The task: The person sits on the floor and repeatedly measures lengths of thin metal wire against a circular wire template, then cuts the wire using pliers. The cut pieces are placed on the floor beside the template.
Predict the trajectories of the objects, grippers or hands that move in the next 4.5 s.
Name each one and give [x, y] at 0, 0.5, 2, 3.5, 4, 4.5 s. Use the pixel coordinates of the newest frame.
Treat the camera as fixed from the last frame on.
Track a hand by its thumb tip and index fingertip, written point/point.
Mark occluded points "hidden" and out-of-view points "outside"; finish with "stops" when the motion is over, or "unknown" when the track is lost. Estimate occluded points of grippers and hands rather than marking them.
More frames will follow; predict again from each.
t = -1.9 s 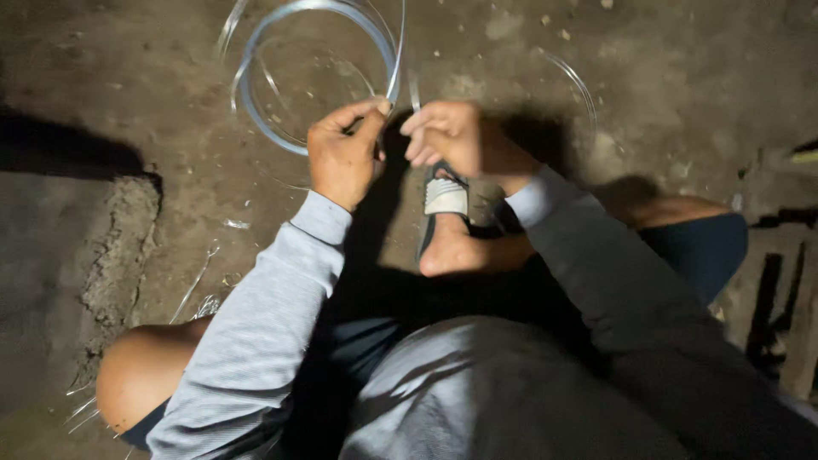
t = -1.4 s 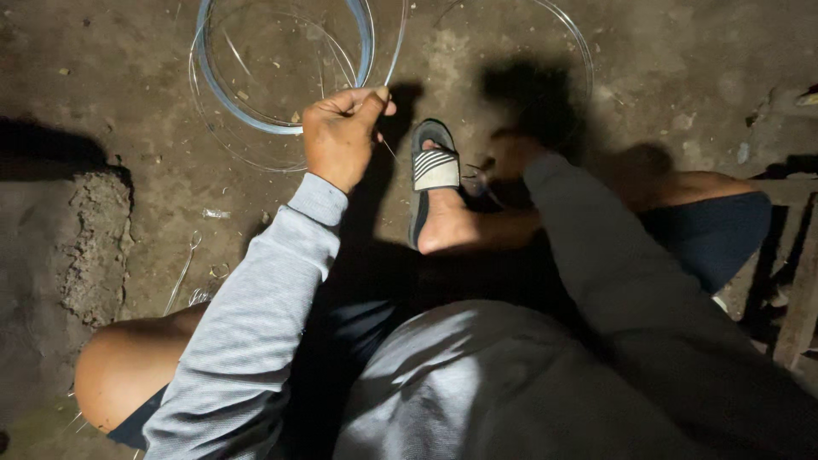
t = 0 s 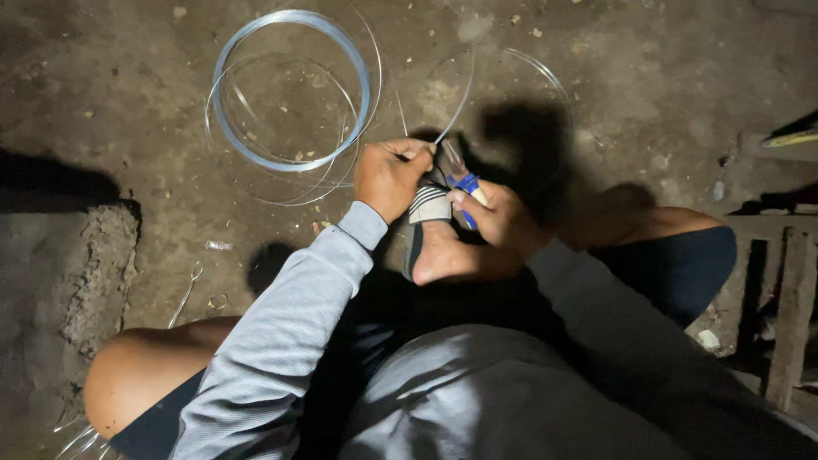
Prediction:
blue-handled pliers: [463, 181] [483, 174] [458, 224] hidden hidden hidden
bunch of thin wire strands: [436, 142] [468, 156] [334, 144] [185, 143] [209, 130] [209, 125]
left hand: [428, 151]/[431, 149] [465, 161]/[467, 162] [336, 151]/[343, 150] [95, 149]/[76, 138] [200, 144]/[218, 136] [203, 141]/[234, 133]
right hand: [457, 198]/[454, 203] [475, 189]/[476, 183] [469, 230]/[475, 224] [281, 120]/[260, 109] [236, 138]/[213, 99] [238, 151]/[166, 87]

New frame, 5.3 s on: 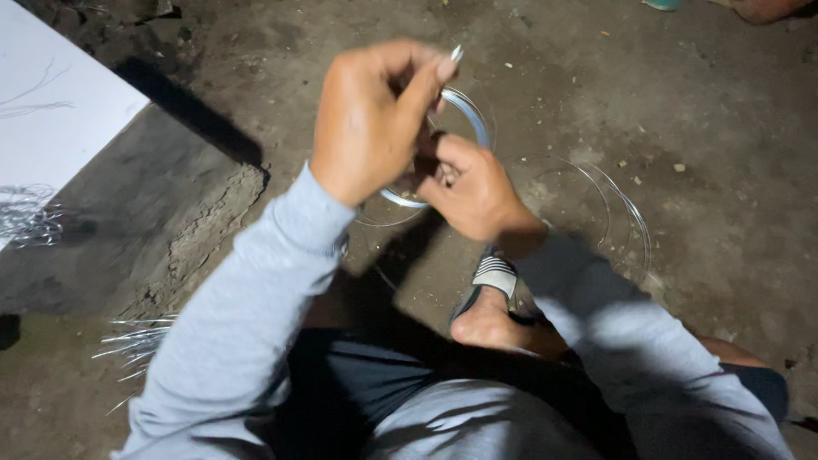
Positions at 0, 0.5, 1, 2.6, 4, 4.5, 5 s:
bunch of thin wire strands: [436, 109] [411, 50] [452, 8] [463, 56] [467, 141] [476, 147] [486, 147]
left hand: [443, 66]/[441, 86] outside/[445, 11] unknown
right hand: [414, 180]/[405, 154] [381, 60]/[373, 62] outside [458, 81]/[445, 82] [533, 95]/[524, 100] [557, 94]/[546, 100] [555, 99]/[544, 102]

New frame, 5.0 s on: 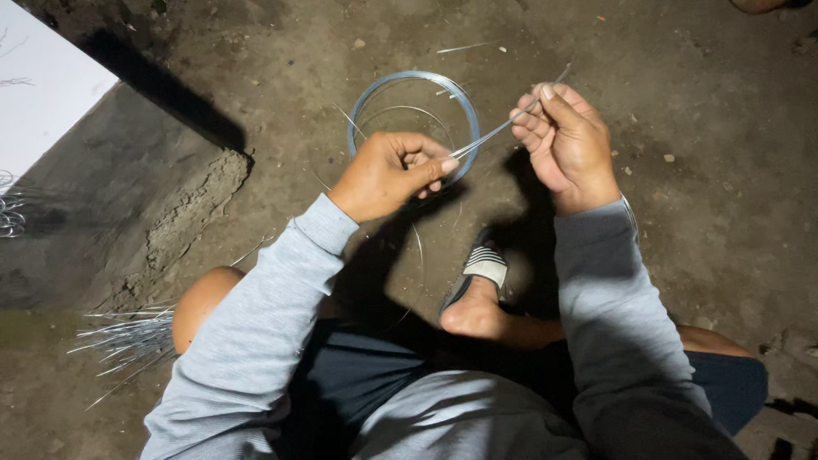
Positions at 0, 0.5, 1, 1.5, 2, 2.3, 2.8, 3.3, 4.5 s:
blue-handled pliers: hidden hidden hidden hidden hidden hidden hidden [510, 298] [550, 246]
bunch of thin wire strands: [479, 141] [481, 141] [466, 140] [473, 141] [476, 144] [478, 151] [474, 132] [483, 162] [534, 182]
left hand: [450, 167]/[453, 165] [448, 166]/[453, 170] [456, 149]/[460, 153] [436, 150]/[441, 155] [438, 163]/[442, 165] [443, 167]/[446, 168] [456, 145]/[463, 141] [478, 162]/[480, 165] [529, 184]/[526, 186]
right hand: [553, 90]/[541, 93] [549, 90]/[536, 95] [479, 130]/[466, 135] [553, 98]/[545, 106] [554, 99]/[543, 107] [547, 113]/[542, 110] [492, 194]/[478, 181] [512, 260]/[514, 255] [548, 265]/[551, 265]

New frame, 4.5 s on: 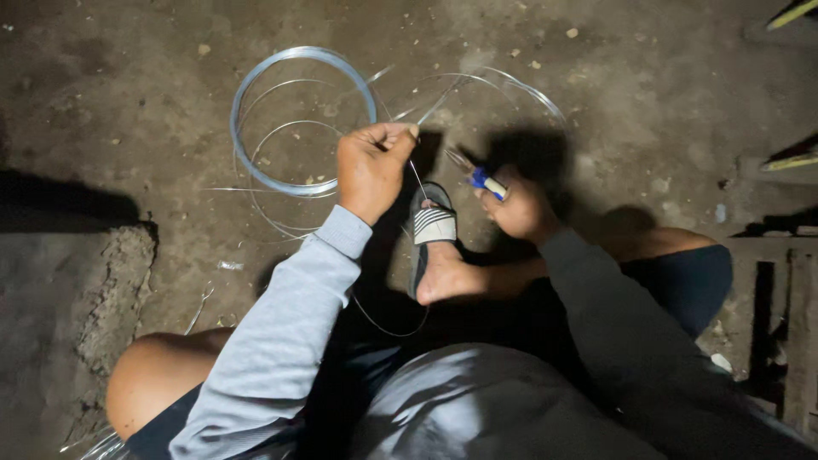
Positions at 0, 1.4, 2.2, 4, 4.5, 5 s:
blue-handled pliers: [478, 176] [505, 189] [475, 242] hidden [438, 262] [438, 262]
bunch of thin wire strands: [417, 126] [470, 160] [225, 127] [133, 93] [272, 153] [268, 144]
left hand: [412, 132]/[413, 134] [470, 160]/[470, 160] [223, 106]/[226, 110] unknown
right hand: [482, 197]/[487, 193] [500, 208]/[499, 212] [474, 240]/[485, 235] [456, 65]/[446, 60] [289, 146]/[281, 129] [305, 168]/[238, 108]

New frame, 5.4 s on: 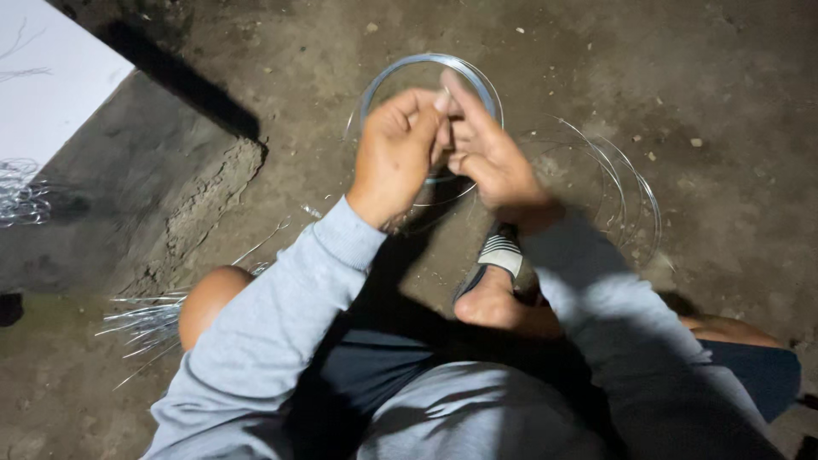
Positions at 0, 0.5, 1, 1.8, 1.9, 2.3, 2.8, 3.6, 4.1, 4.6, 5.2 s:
bunch of thin wire strands: [445, 102] [387, 117] [491, 108] [532, 133] [533, 136] [529, 141] [512, 127] [526, 153] [524, 153] [524, 162] [526, 174]
right hand: [458, 171]/[442, 115] [425, 197]/[404, 194] [494, 154]/[477, 166] [605, 28]/[586, 31] [603, 30]/[585, 33] [585, 37]/[565, 34] [512, 130]/[501, 135] [597, 97]/[590, 101] [590, 100]/[583, 105] [570, 139]/[575, 114] [513, 219]/[508, 213]

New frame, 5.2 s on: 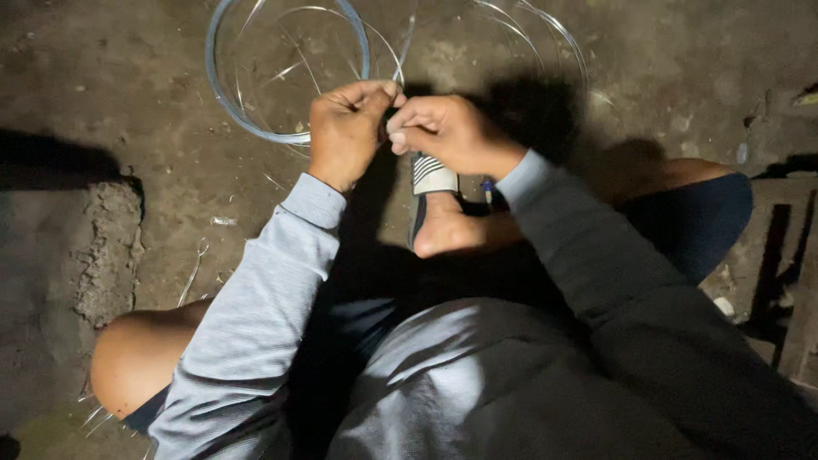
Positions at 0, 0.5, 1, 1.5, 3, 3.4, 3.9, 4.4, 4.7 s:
blue-handled pliers: [487, 189] [484, 178] [484, 183] [489, 131] [500, 153] [477, 195] [488, 213] hidden hidden
bunch of thin wire strands: [397, 79] [398, 92] [403, 82] [438, 88] [447, 121] [371, 105] [227, 93] [255, 144] outside
left hand: [388, 88]/[397, 92] [390, 104]/[399, 106] [397, 93]/[402, 96] [429, 98]/[435, 95] [468, 139]/[466, 140] [373, 106]/[377, 109] [231, 86]/[244, 87] [238, 114]/[250, 111] outside
right hand: [410, 135]/[404, 131] [484, 204]/[492, 196] [484, 209]/[501, 184] [481, 149]/[482, 155] [497, 169]/[507, 173] [480, 213]/[488, 203] [451, 159]/[454, 155] [302, 188]/[288, 186] [362, 102]/[353, 103]

